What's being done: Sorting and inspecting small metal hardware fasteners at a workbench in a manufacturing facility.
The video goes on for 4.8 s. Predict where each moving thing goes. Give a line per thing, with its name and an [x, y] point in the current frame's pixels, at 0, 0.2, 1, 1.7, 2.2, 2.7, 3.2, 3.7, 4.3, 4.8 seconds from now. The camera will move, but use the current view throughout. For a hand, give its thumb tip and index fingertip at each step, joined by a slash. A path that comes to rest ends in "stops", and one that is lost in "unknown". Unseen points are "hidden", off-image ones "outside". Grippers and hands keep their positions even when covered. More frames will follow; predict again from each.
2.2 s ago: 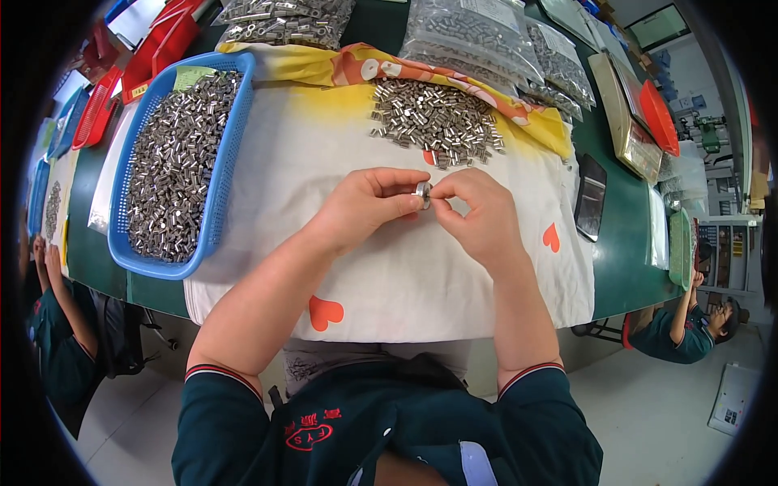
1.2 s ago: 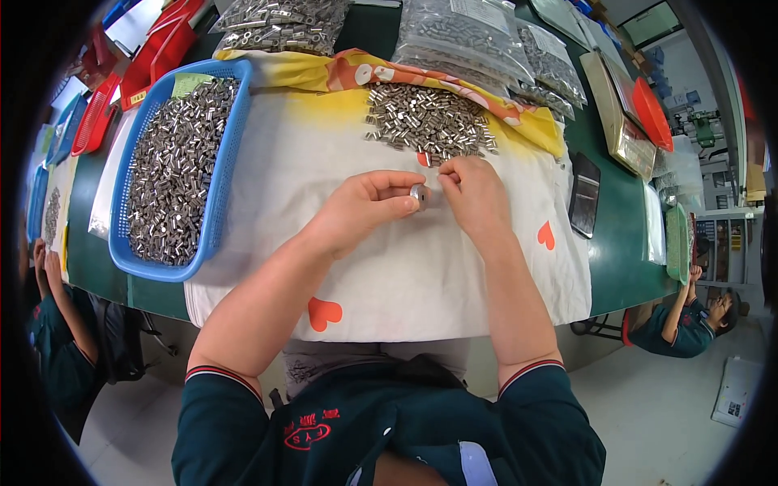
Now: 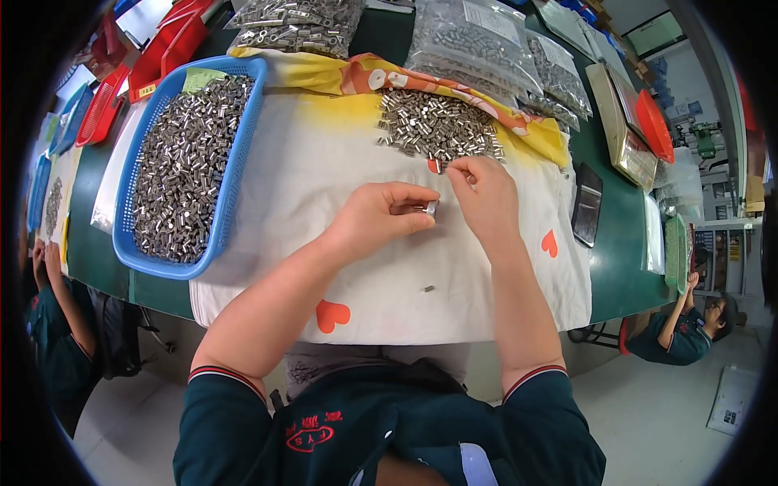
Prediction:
round metal ring gauge: [430, 208] [433, 211] [426, 198] [426, 194] [425, 192] [424, 198] [426, 195] [422, 195] [445, 238] [429, 192]
small metal sleeve: hidden hidden [433, 199] [397, 260] stops
small metal sleeve: hidden hidden hidden hidden [432, 193] [411, 213] [389, 234] stops
small metal sleeve: hidden hidden hidden hidden hidden hidden hidden [428, 198] [403, 232] [383, 261]
small metal sleeve: hidden hidden hidden hidden hidden hidden hidden hidden [442, 163] [437, 193]
left hand: [427, 219]/[433, 200] [429, 223]/[437, 203] [422, 207]/[427, 188] [422, 203]/[428, 185] [421, 201]/[426, 181] [422, 208]/[425, 189] [420, 206]/[427, 186] [418, 206]/[421, 185] [434, 250]/[451, 226] [424, 200]/[429, 180]
right hand: [454, 174]/[455, 175] [439, 172]/[445, 173] [441, 207]/[445, 200] [447, 180]/[447, 177] [441, 199]/[439, 192] [442, 204]/[441, 197] [447, 183]/[450, 181] [437, 204]/[437, 197] [447, 165]/[449, 165] [444, 202]/[443, 193]

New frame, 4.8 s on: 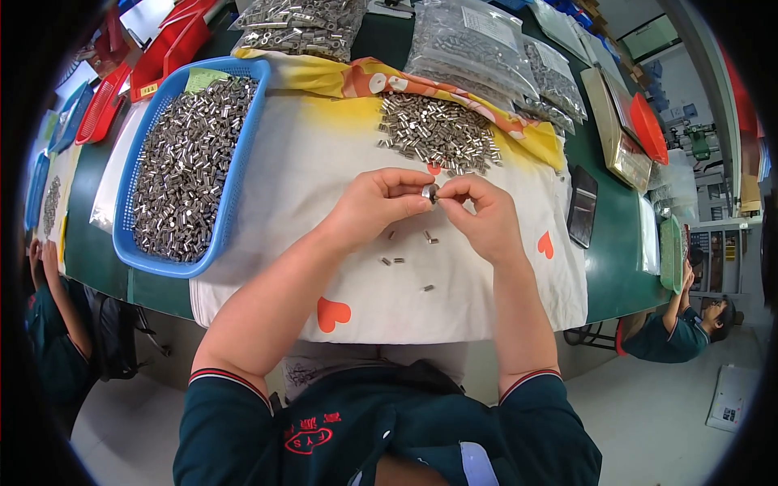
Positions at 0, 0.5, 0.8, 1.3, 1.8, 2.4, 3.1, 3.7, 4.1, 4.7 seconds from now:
round metal ring gauge: [430, 193] [430, 200] [432, 212] [429, 202] [427, 198] [432, 208] [427, 199] [431, 213] [428, 202] [424, 192]
small metal sleeve: [438, 194] [438, 201] [417, 250] stops
small metal sleeve: hidden hidden hidden hidden [434, 200] [428, 243] stops
small metal sleeve: hidden hidden hidden hidden hidden hidden [434, 202] [400, 254] stops
small metal sleeve: hidden hidden hidden hidden hidden hidden hidden hidden [438, 171] [430, 195]
left hand: [425, 202]/[430, 182] [425, 208]/[429, 187] [428, 223]/[435, 200] [424, 216]/[430, 196] [424, 208]/[426, 188] [430, 221]/[434, 201] [421, 208]/[425, 189] [430, 227]/[434, 205] [425, 216]/[429, 197] [420, 202]/[424, 184]
right hand: [444, 204]/[444, 195] [442, 207]/[444, 202] [473, 180]/[471, 180] [458, 189]/[459, 187] [441, 205]/[441, 199] [458, 176]/[460, 176] [444, 211]/[446, 206] [455, 178]/[453, 169] [448, 176]/[446, 173] [440, 204]/[438, 197]

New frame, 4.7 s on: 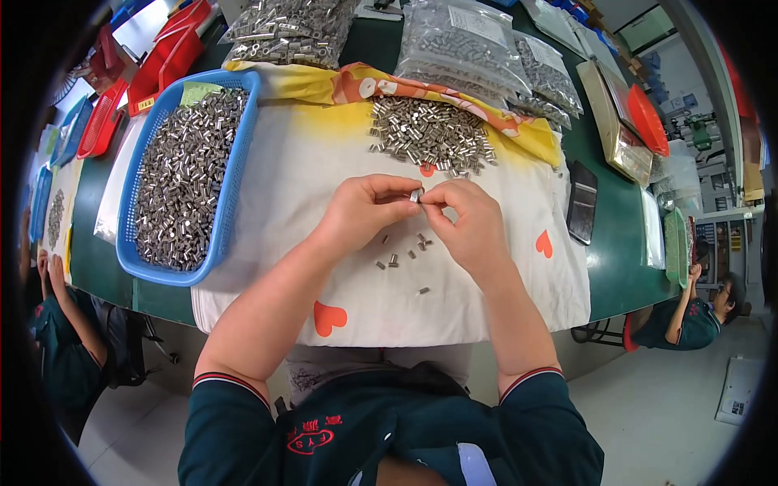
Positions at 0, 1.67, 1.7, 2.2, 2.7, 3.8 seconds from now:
right hand: [432, 206]/[430, 200] [433, 208]/[434, 202] [432, 208]/[434, 202] [431, 211]/[434, 205] [430, 206]/[430, 198] [495, 162]/[494, 178]

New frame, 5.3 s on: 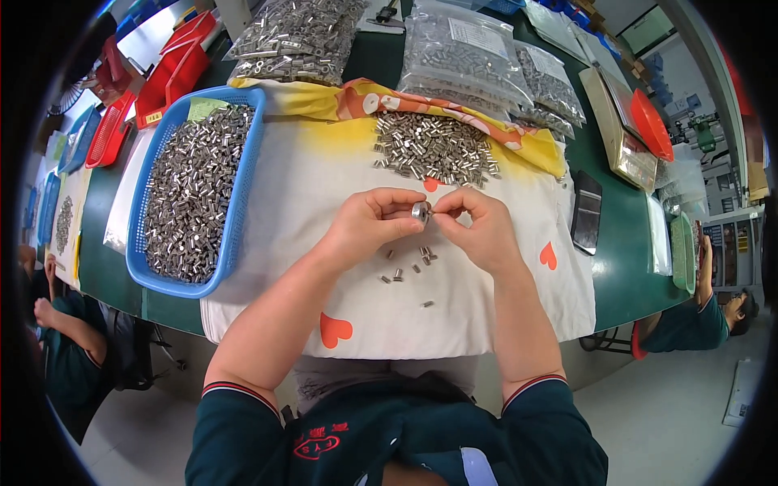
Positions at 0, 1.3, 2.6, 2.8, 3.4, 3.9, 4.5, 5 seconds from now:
round metal ring gauge: [421, 211] [427, 230] [424, 212] [423, 219] stops
small metal sleeve: hidden hidden [431, 214] [423, 227] [396, 265] stops
small metal sleeve: hidden hidden hidden hidden hidden [462, 196] [430, 219] [429, 218]
left hand: [418, 224]/[421, 201] [426, 241]/[428, 218] [421, 223]/[422, 200] stops
right hand: [438, 217]/[439, 212] [453, 208]/[454, 205] [439, 221]/[439, 216] [453, 212]/[450, 208] [466, 202]/[464, 198] [465, 202]/[463, 199] [439, 224]/[433, 215] [433, 226]/[438, 216]

